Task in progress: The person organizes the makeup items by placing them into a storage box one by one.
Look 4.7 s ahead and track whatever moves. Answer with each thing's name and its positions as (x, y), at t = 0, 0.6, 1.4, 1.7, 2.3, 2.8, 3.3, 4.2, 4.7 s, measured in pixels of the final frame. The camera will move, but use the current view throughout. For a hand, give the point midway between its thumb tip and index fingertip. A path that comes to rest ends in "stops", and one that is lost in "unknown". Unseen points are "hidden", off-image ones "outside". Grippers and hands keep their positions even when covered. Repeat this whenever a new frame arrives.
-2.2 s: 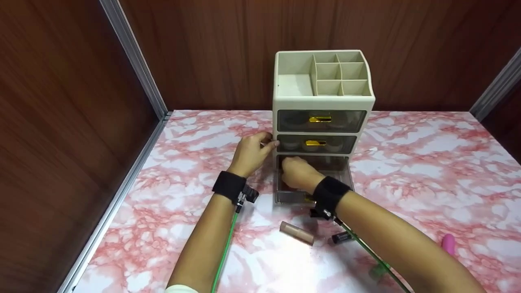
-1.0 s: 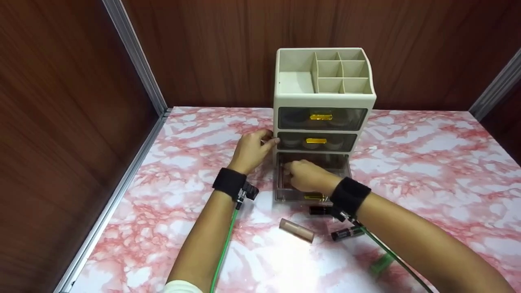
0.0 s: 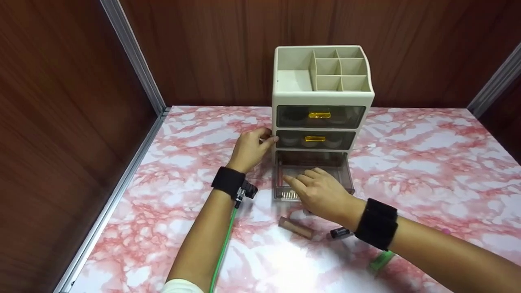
green lip balm tube: (382, 260) (382, 260) (382, 260) (382, 260) (380, 261) (383, 253) (376, 235) (364, 223) (347, 194)
right hand: (294, 180) (317, 200) (363, 223) (375, 227) (382, 247) (380, 249) (371, 226) (357, 209) (343, 181)

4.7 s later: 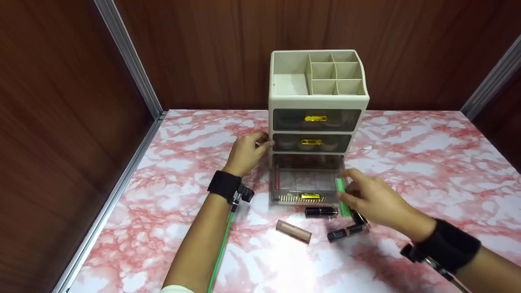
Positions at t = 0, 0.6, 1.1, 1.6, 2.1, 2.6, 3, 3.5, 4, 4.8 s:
green lip balm tube: (343, 197) (326, 180) (315, 166) (297, 168) (289, 175) (285, 176) (284, 176) (283, 176) (283, 177) (283, 181)
right hand: (339, 184) (326, 167) (317, 154) (300, 156) (292, 164) (287, 173) (285, 174) (284, 176) (285, 173) (303, 172)

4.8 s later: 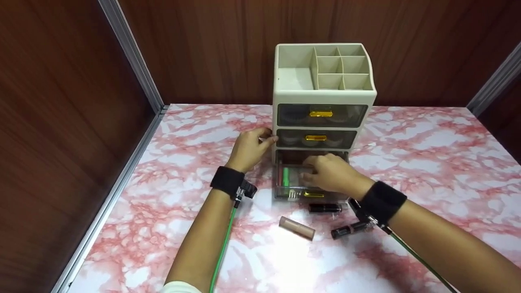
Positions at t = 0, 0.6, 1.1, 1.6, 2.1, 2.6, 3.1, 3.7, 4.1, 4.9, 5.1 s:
pink lip balm tube: (448, 240) (448, 240) (448, 240) (448, 240) (448, 240) (448, 240) (448, 240) (450, 237) (447, 234) (419, 218) (402, 219)
right hand: (307, 168) (327, 170) (344, 182) (374, 187) (406, 194) (439, 215) (446, 223) (440, 232) (435, 231) (412, 208) (397, 207)

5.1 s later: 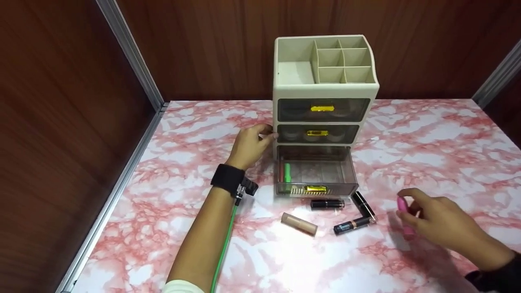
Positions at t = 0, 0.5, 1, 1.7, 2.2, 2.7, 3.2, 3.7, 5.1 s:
pink lip balm tube: (405, 216) (383, 209) (366, 197) (339, 177) (323, 169) (309, 166) (295, 167) stops
right hand: (400, 202) (377, 196) (360, 184) (335, 165) (321, 158) (307, 156) (297, 164) (295, 164) (293, 171)

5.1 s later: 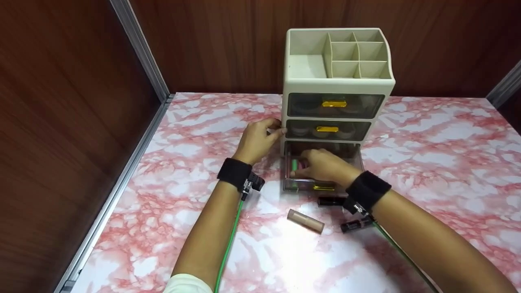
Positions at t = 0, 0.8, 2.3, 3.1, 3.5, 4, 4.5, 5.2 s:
right hand: (300, 167) (302, 159) (311, 156) (350, 190) unknown

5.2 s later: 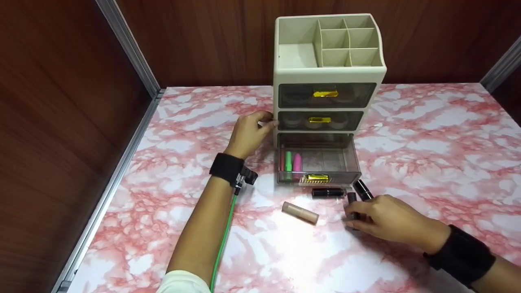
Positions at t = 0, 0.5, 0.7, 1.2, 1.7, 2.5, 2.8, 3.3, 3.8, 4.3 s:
black lipstick with copper band: (353, 208) (348, 204) (349, 204) (343, 184) (336, 165) (318, 155) (315, 155) (307, 158) (303, 159) (302, 160)
right hand: (351, 218) (348, 202) (347, 202) (343, 183) (336, 163) (318, 146) (316, 146) (307, 155) stops

